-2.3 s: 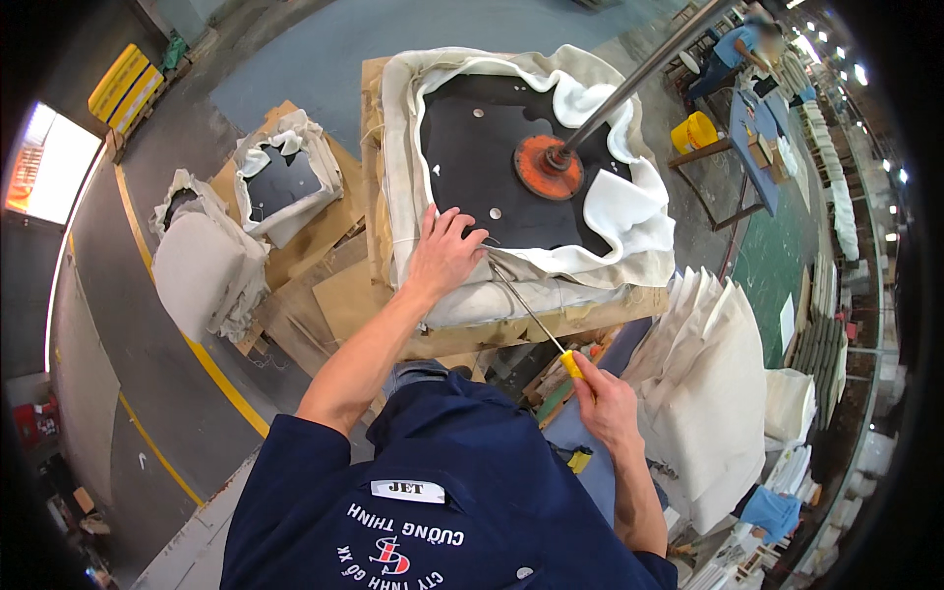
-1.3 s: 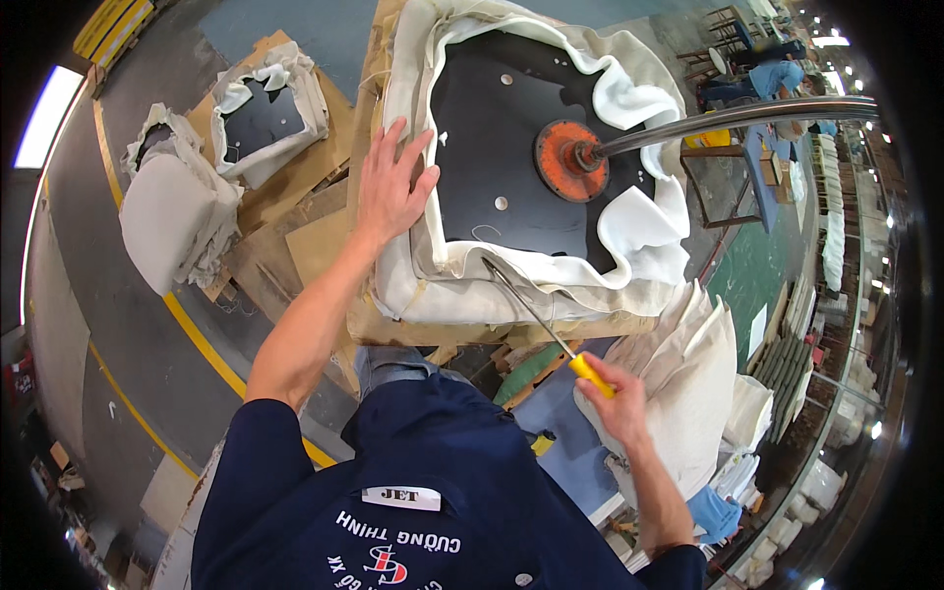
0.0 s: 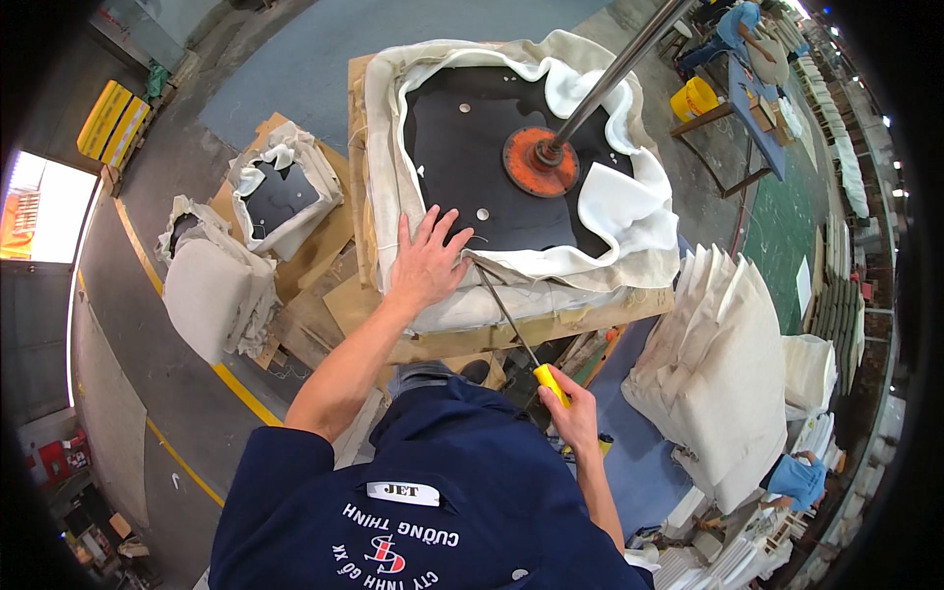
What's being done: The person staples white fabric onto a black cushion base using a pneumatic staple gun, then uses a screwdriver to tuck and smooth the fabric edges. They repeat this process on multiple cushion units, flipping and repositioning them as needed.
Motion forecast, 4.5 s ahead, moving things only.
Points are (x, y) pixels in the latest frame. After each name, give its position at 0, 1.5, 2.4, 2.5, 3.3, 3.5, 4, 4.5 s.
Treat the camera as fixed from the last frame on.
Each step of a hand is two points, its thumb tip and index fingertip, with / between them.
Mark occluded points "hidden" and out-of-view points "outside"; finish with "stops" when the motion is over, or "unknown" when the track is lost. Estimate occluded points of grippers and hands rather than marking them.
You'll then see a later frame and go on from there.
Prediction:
black cushion base with white fabric cover: (513, 177) (514, 169) (521, 175) (513, 169) (494, 182) (509, 185) (500, 190) (508, 180)
yellow-handled screwdriver: (537, 366) (574, 407) (588, 314) (588, 308) (574, 308) (590, 289) (585, 378) (538, 325)
left hand: (465, 262)/(468, 231) (459, 262)/(464, 231) (548, 333)/(554, 311) (499, 283)/(502, 248) (434, 312)/(455, 293) (451, 304)/(470, 285) (487, 337)/(510, 310) (488, 344)/(515, 323)
right hand: (542, 391)/(549, 371) (594, 406)/(566, 411) (562, 332)/(590, 316) (577, 315)/(603, 299) (568, 404)/(577, 398) (584, 307)/(610, 297) (581, 375)/(587, 356) (523, 309)/(532, 291)

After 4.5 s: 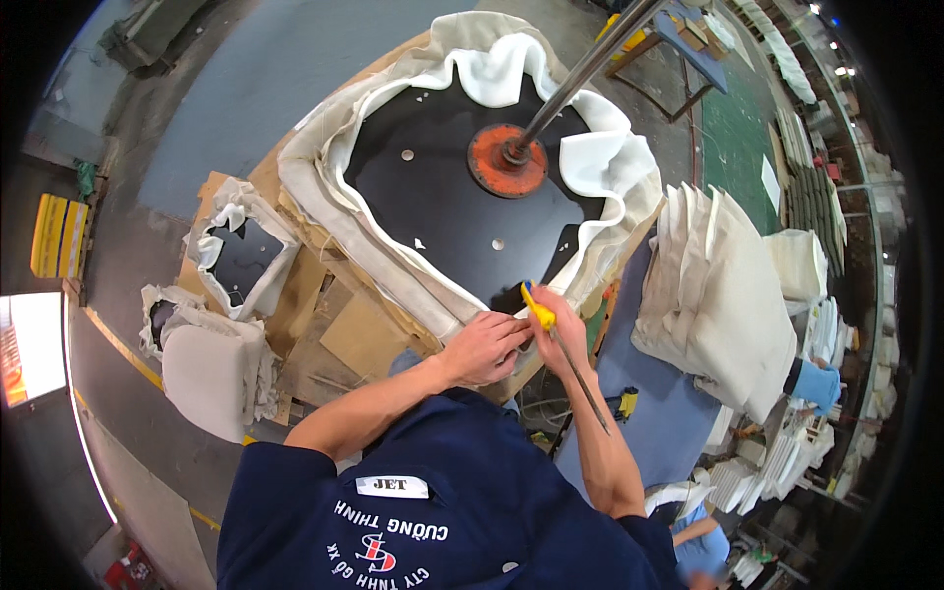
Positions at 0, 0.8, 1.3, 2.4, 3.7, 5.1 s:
yellow-handled screwdriver: (549, 322) (581, 306) (549, 290) (420, 243) (605, 359) (614, 226)
left hand: (511, 357)/(530, 331) (494, 357)/(508, 345) (374, 242)/(377, 230) (339, 177)/(337, 146) (286, 297)/(286, 285) (415, 242)/(413, 233)
right hand: (536, 318)/(540, 300) (548, 294)/(548, 282) (523, 295)/(536, 263) (424, 263)/(422, 230) (582, 369)/(601, 353) (615, 240)/(627, 232)

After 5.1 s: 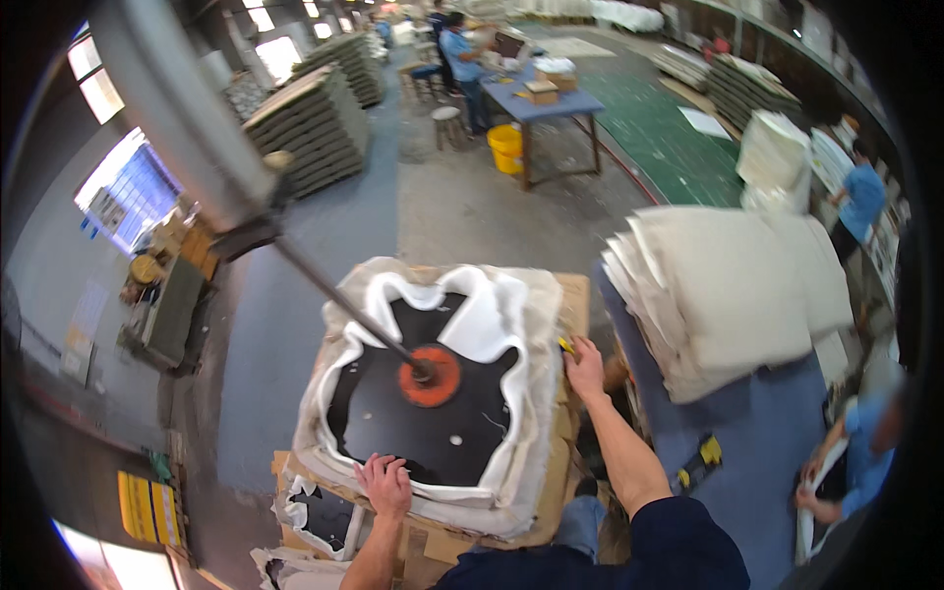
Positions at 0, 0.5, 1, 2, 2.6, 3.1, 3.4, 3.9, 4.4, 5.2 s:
black cushion base with white fabric cover: (428, 395) (448, 397) (481, 387) (448, 403) (450, 405) (449, 408) (452, 404) (448, 407) (449, 406) (442, 412)
yellow-handled screwdriver: (565, 345) (506, 290) (506, 290) (506, 290) (506, 290) hidden hidden hidden hidden hidden
yellow and black pneumatic staple gun: (699, 463) (699, 463) (697, 471) (547, 455) (513, 423) (523, 449) (533, 479) (536, 494) (527, 492) (463, 476)
left hand: (404, 470)/(402, 464) (420, 471)/(410, 479) (507, 451)/(494, 453) (524, 441)/(515, 436) (521, 441)/(513, 433) (510, 415)/(514, 400) (482, 464)/(473, 455) (514, 488)/(495, 482) (504, 478)/(495, 475) (486, 476)/(480, 467)
right hand: (569, 358)/(576, 342) (679, 498)/(697, 496) (691, 475)/(707, 468) (549, 486)/(563, 449) (527, 468)/(537, 430) (529, 476)/(535, 437) (534, 500)/(533, 460) (538, 505)/(539, 470) (540, 506)/(539, 473) (503, 496)/(497, 460)

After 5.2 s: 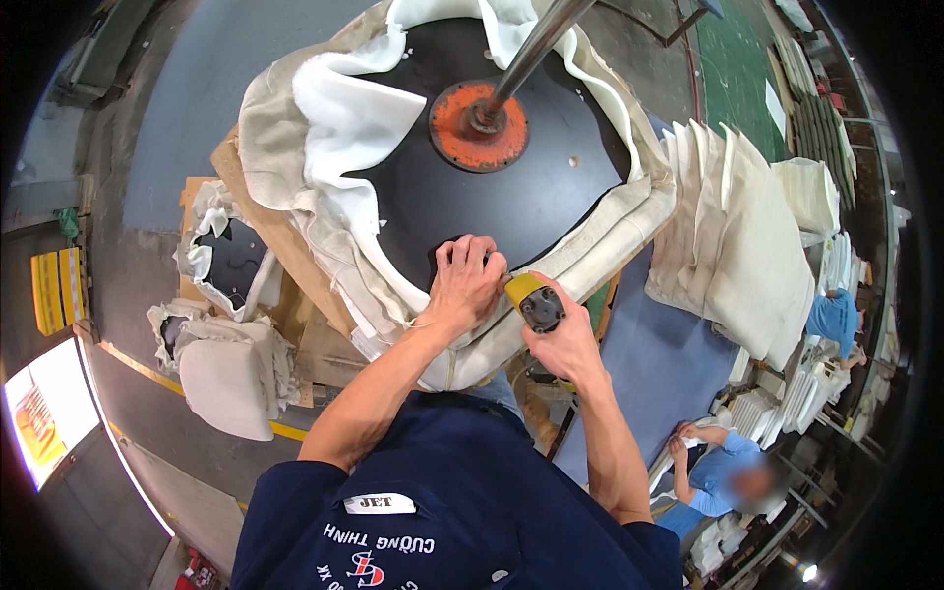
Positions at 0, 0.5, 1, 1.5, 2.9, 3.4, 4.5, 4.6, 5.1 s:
yellow and black pneumatic staple gun: (535, 304) (590, 301) (610, 299) (611, 260) (602, 254) (612, 239) (591, 248) (588, 256) (577, 260)
left hand: (495, 282)/(497, 270) (473, 278)/(482, 253) (540, 305)/(575, 276) (548, 299)/(577, 261) (559, 291)/(566, 258) (536, 304)/(563, 270) (520, 311)/(544, 272) (514, 312)/(543, 273) (522, 310)/(543, 269)
right hand: (527, 327)/(533, 274) (571, 318)/(577, 281) (594, 304)/(596, 292) (595, 273)/(595, 268) (588, 272)/(588, 265) (595, 261)/(593, 263) (579, 269)/(578, 267) (574, 273)/(573, 271) (562, 281)/(561, 276)

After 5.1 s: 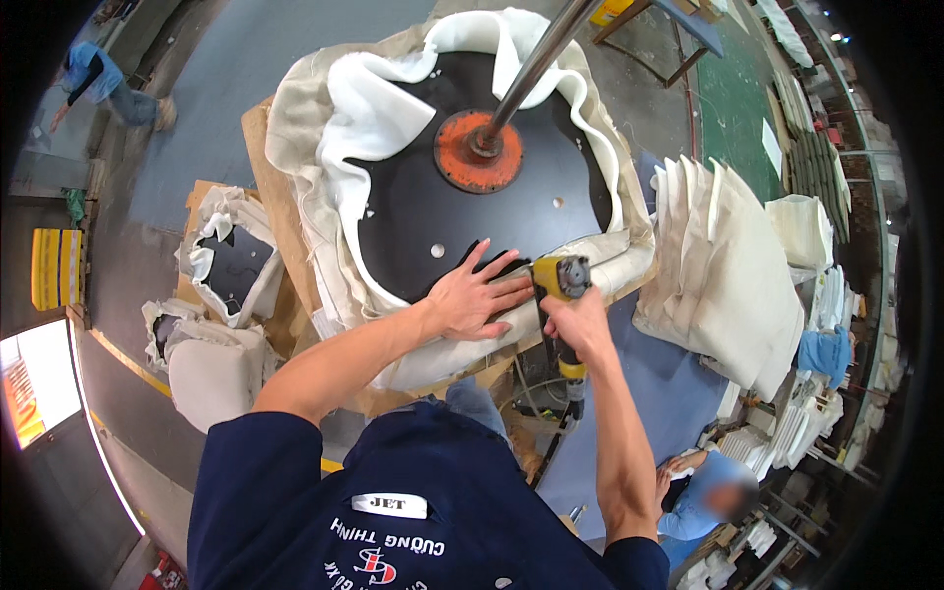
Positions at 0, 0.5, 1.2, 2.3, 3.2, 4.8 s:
black cushion base with white fabric cover: (465, 192) (459, 195) (457, 195) (459, 198) (464, 200) (460, 173)
yellow and black pneumatic staple gun: (562, 282) (548, 286) (542, 286) (529, 301) (508, 296) (591, 411)
left hand: (508, 328)/(530, 291) (510, 327)/(521, 292) (495, 332)/(515, 296) (485, 338)/(503, 300) (459, 336)/(477, 301) (361, 273)/(339, 243)
right hand: (546, 301)/(546, 297) (533, 302)/(532, 299) (527, 305)/(526, 299) (515, 320)/(516, 312) (499, 324)/(500, 303) (590, 375)/(604, 369)

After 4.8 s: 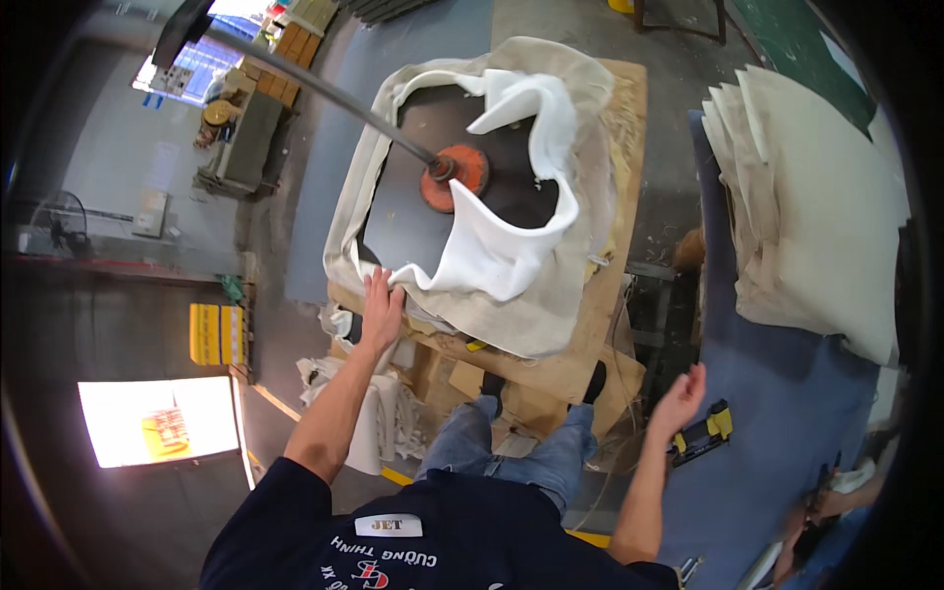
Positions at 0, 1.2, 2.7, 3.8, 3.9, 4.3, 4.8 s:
black cushion base with white fabric cover: (469, 195) (451, 194) (428, 205) (441, 196) (444, 197) (481, 205) (475, 203)
left hand: (397, 292)/(384, 273) (392, 285)/(408, 296) (358, 336)/(375, 353) (318, 307)/(324, 334) (316, 304)/(323, 327) (308, 319)/(319, 330) (552, 321)/(578, 329)
right hand: (681, 383)/(700, 373) (415, 323)/(419, 338) (409, 314)/(408, 320) (428, 323)/(422, 353) (433, 330)/(430, 357) (666, 270)/(682, 259) (586, 283)/(598, 317)

